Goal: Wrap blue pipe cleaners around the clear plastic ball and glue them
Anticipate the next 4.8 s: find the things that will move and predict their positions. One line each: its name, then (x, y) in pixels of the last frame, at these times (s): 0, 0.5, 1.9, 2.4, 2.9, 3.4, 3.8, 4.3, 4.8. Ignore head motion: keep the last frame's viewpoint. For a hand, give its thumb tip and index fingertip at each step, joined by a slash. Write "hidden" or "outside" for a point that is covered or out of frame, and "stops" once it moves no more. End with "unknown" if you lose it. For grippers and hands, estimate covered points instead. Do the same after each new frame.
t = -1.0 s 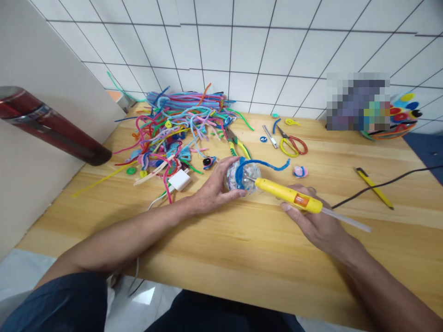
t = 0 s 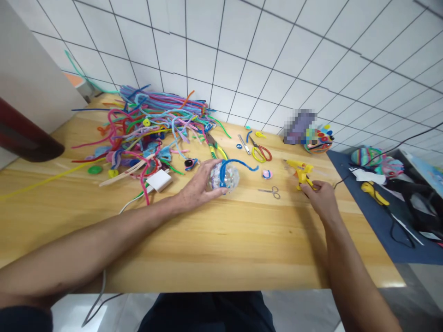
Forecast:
blue pipe cleaner: (235, 160) (235, 162) (234, 171) stops
yellow hot glue gun: (286, 179) (296, 173) stops

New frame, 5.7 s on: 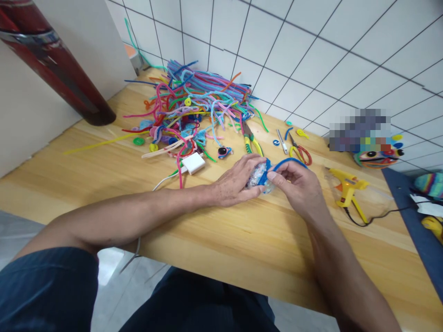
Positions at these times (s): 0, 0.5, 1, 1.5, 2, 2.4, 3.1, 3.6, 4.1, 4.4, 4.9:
left hand: (263, 191)/(270, 162) (265, 198)/(270, 163) (266, 198)/(271, 163) (259, 193)/(271, 165) (266, 194)/(264, 162) (257, 164)/(252, 170) (256, 167)/(246, 167) (247, 153)/(240, 163) (244, 155)/(240, 145) (253, 165)/(251, 162) (262, 193)/(270, 160)

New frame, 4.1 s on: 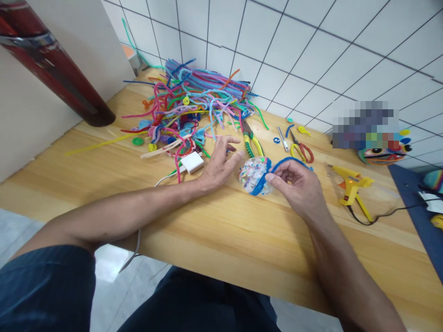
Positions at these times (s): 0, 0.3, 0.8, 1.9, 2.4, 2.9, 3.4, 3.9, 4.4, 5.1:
blue pipe cleaner: (276, 166) (275, 166) (274, 166) (274, 162) (288, 165) (287, 167) (289, 167) (288, 169) stops
left hand: (242, 153)/(239, 144) (251, 163)/(249, 161) (261, 191)/(269, 158) (260, 191)/(269, 164) (261, 195)/(273, 167) (261, 193)/(271, 167) (261, 195)/(272, 168) (259, 198)/(273, 168) (263, 196)/(269, 166) (263, 191)/(268, 166)

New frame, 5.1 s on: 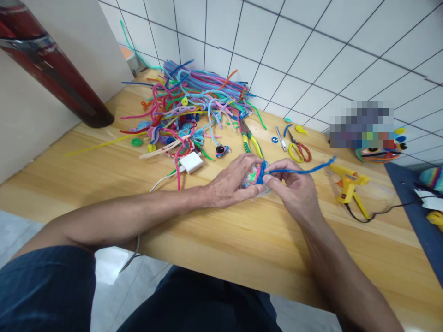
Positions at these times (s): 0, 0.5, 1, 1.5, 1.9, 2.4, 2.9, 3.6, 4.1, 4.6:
blue pipe cleaner: (284, 171) (283, 171) (278, 173) (280, 176) (281, 180) (280, 176) (283, 172) (286, 167) (284, 172) (278, 170)
left hand: (261, 190)/(266, 166) (261, 194)/(267, 166) (260, 197)/(271, 170) (260, 200)/(272, 172) (259, 200)/(271, 172) (259, 202)/(272, 172) (259, 202)/(275, 173) (259, 196)/(270, 166) stops
right hand: (265, 176)/(265, 174) (266, 174)/(268, 181) (275, 170)/(277, 180) (286, 163)/(276, 175) (285, 164)/(280, 177) (290, 160)/(276, 170) (292, 160)/(284, 159) (286, 163)/(276, 167) (264, 179)/(266, 180) (262, 175)/(266, 177)

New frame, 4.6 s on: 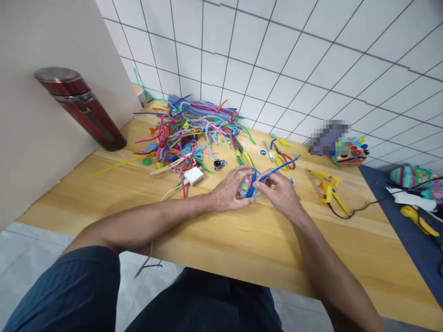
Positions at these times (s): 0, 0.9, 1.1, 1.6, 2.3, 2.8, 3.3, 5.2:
clear plastic ball: (248, 185) (248, 182) (250, 178) (250, 178) (252, 176) (250, 178) (342, 222) (293, 171)
blue pipe cleaner: (265, 177) (266, 176) (265, 171) (265, 171) (266, 169) (261, 165) (330, 178) (299, 135)
yellow hot glue gun: (327, 184) (327, 184) (327, 184) (327, 184) (307, 187) (294, 181) (292, 154) hidden
left hand: (252, 200)/(256, 174) (249, 196)/(255, 171) (248, 192)/(248, 163) (249, 193)/(249, 164) (250, 192)/(249, 164) (251, 191)/(247, 163) (345, 229)/(329, 199) (292, 172)/(287, 154)
right hand: (253, 182)/(256, 184) (252, 184)/(255, 178) (254, 186)/(257, 176) (317, 194)/(331, 201) (297, 192)/(293, 195) (289, 185)/(283, 185) (282, 156)/(281, 158) unknown

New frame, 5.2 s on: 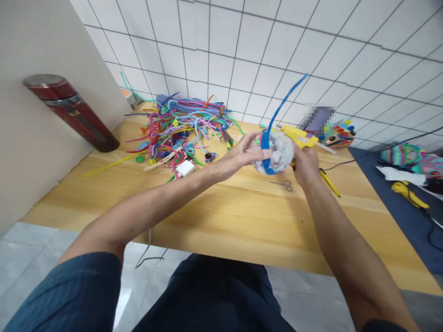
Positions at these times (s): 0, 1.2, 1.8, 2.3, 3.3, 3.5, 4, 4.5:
clear plastic ball: (273, 152) (243, 167) stops
blue pipe cleaner: (274, 117) (261, 167) stops
left hand: (270, 152)/(268, 137) (244, 184)/(244, 154) stops

